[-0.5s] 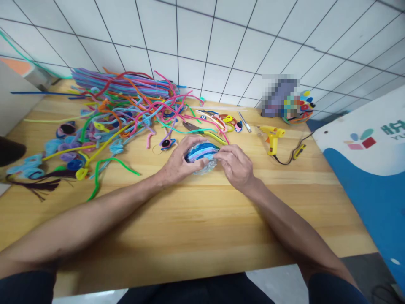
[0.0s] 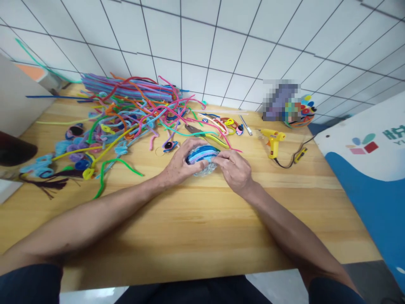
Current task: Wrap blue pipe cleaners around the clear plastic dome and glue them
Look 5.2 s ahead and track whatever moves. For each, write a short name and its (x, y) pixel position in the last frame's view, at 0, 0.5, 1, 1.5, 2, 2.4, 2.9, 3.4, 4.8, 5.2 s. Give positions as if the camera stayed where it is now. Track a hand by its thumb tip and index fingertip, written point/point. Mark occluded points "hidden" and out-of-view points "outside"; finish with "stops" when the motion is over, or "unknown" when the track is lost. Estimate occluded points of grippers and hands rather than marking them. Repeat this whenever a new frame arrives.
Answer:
yellow hot glue gun: (274, 139) (274, 139) (274, 139) (274, 139) (274, 139) (274, 139) (275, 136) (240, 178) (230, 183) (231, 183)
left hand: (209, 162)/(208, 146) (201, 155)/(203, 143) (203, 163)/(207, 142) (204, 161)/(207, 143) (203, 165)/(203, 143) (205, 161)/(205, 141) (206, 163)/(206, 140) (203, 157)/(206, 138) stops
right hand: (218, 161)/(207, 160) (213, 165)/(205, 157) (215, 163)/(207, 156) (214, 161)/(208, 157) (215, 162)/(211, 160) (274, 153)/(276, 152) (264, 142)/(264, 141) (239, 181)/(232, 169) (231, 185)/(224, 173) (231, 185)/(225, 175)

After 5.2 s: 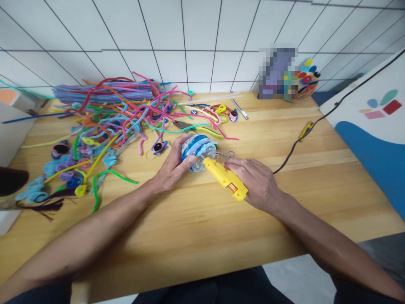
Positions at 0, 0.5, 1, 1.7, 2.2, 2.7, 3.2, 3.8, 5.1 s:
yellow hot glue gun: (226, 178) (225, 179) (225, 178) (226, 178) (226, 179) (228, 177) (229, 176) (233, 173) (227, 181)
right hand: (229, 179)/(221, 169) (229, 177)/(222, 171) (228, 178)/(224, 171) (229, 178)/(225, 171) (230, 177)/(225, 171) (230, 178)/(225, 170) (232, 176)/(226, 170) (235, 175)/(229, 168) (231, 179)/(224, 174)

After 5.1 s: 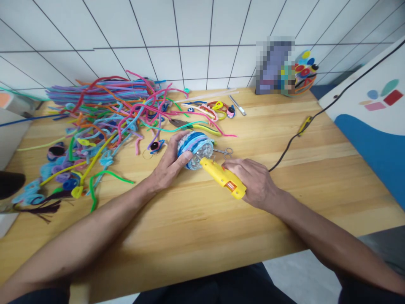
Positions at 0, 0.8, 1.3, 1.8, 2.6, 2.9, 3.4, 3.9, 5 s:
yellow hot glue gun: (224, 177) (225, 176) (226, 174) (223, 179) (229, 171) stops

